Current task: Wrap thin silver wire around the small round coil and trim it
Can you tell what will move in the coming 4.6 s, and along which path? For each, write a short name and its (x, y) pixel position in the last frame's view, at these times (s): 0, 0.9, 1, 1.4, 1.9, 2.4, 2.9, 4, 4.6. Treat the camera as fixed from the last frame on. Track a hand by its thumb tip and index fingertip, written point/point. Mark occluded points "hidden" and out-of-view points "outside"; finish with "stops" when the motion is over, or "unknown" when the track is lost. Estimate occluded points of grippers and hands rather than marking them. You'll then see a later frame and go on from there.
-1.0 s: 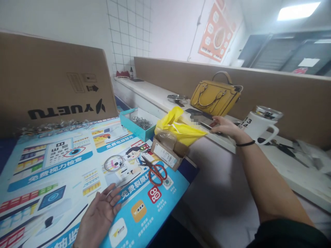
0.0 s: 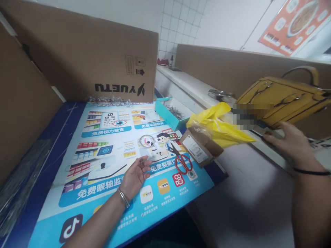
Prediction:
smartphone: (254, 127) (234, 119) hidden hidden hidden hidden hidden hidden hidden
left hand: (141, 159)/(147, 157) (155, 161)/(159, 166) (155, 162)/(159, 166) (155, 164)/(160, 169) (59, 154)/(65, 155) (37, 187)/(27, 185) (35, 185)/(28, 183) (15, 174)/(13, 175) (32, 174)/(25, 171)
right hand: (265, 132)/(274, 124) (181, 154)/(176, 145) (176, 150)/(170, 143) (153, 147)/(147, 150) (147, 154)/(143, 153) (152, 154)/(148, 153) (150, 152)/(148, 153) (148, 153)/(149, 154) (150, 155)/(148, 153)

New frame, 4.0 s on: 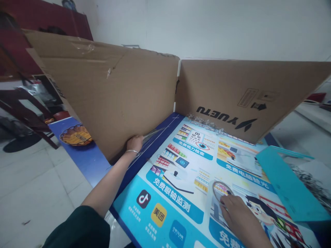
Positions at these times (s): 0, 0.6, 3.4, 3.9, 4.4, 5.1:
thin silver wire: hidden (150, 139) (210, 166) (208, 168) (205, 170) (190, 166)
left hand: (143, 141)/(142, 141) (146, 145)/(145, 141) (201, 166)/(203, 168) (196, 168)/(201, 170) (191, 165)/(192, 165) (182, 155)/(179, 158)

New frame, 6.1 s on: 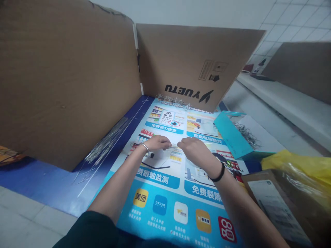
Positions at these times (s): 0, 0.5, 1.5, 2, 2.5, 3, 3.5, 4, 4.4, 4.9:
thin silver wire: (175, 145) (172, 136) (190, 142) (182, 143) (175, 137) (172, 139) (177, 140) (183, 137) (187, 138) (183, 140)
left hand: (171, 145)/(169, 147) (146, 122)/(145, 125) (183, 163)/(182, 162) (162, 150)/(162, 151) (158, 150)/(157, 152) (147, 143)/(146, 139) (137, 132)/(135, 128) (145, 133)/(146, 134) (179, 160)/(177, 158) (171, 158)/(171, 155)
right hand: (185, 147)/(183, 150) (199, 146)/(198, 151) (197, 145)/(194, 147) (195, 147)/(192, 149) (186, 141)/(183, 143) (184, 143)/(182, 145) (187, 142)/(185, 143) (194, 139)/(192, 140) (194, 138)/(193, 140) (192, 140)/(192, 141)

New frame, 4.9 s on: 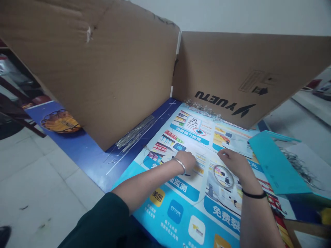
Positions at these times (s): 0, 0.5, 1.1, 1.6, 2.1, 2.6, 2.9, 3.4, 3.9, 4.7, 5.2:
thin silver wire: (209, 152) (211, 153) (208, 150) (219, 153) (233, 149) (249, 141) (231, 142) (210, 145) (206, 147) (210, 145) (212, 147)
left hand: (192, 167)/(192, 164) (200, 175)/(196, 170) (185, 158)/(184, 157) (192, 167)/(189, 163) (193, 165)/(191, 159) (195, 151)/(193, 150) (196, 154)/(200, 156) (197, 161)/(197, 160) (194, 162)/(196, 162) stops
right hand: (220, 154)/(219, 156) (221, 154)/(220, 156) (222, 154)/(220, 155) (233, 156)/(229, 157) (241, 153)/(233, 150) (243, 141)/(232, 140) (224, 142)/(214, 137) (207, 148)/(197, 150) (204, 150)/(195, 151) (208, 150)/(199, 144) (210, 150)/(202, 144)

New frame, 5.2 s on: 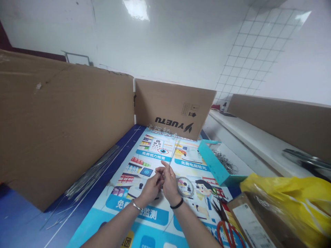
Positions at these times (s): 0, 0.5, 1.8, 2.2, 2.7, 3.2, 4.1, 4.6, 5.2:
thin silver wire: (170, 163) (170, 164) (151, 169) (163, 167) (162, 173) (159, 168) (156, 174) (159, 174) (160, 174)
left hand: (161, 182)/(162, 182) (162, 181)/(163, 182) (148, 167)/(152, 164) (147, 171)/(151, 172) (147, 172)/(152, 172) (144, 171)/(149, 170) (153, 169)/(150, 170) (157, 173)/(154, 173) (160, 176)/(157, 175)

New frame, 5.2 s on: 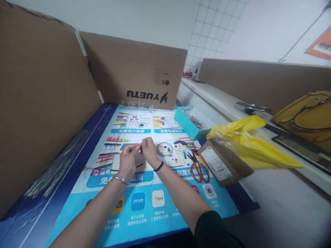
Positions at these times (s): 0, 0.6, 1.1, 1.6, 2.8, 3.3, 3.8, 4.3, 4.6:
red-handled scissors: (197, 167) (197, 167) (196, 165) (196, 160) (185, 143) stops
thin silver wire: (140, 145) (145, 145) (143, 148) (144, 148) (149, 150) (149, 149) (148, 148) (151, 150) (152, 151)
small pointed pliers: hidden hidden hidden (192, 147) (193, 165) (194, 163) (177, 153) (160, 153) (160, 153)
left hand: (140, 146)/(137, 146) (143, 149)/(144, 150) (140, 148)/(142, 149) (143, 149)/(144, 149) (148, 152)/(150, 151) (147, 151)/(149, 150) (146, 150)/(149, 149) (149, 153)/(153, 151) (150, 154)/(154, 153)
right hand: (144, 141)/(143, 141) (148, 137)/(146, 137) (194, 166)/(196, 165) (201, 164)/(197, 157) (197, 173)/(194, 165) (200, 172)/(197, 166) (178, 158)/(177, 156) (161, 156)/(160, 154) (161, 156)/(161, 155)

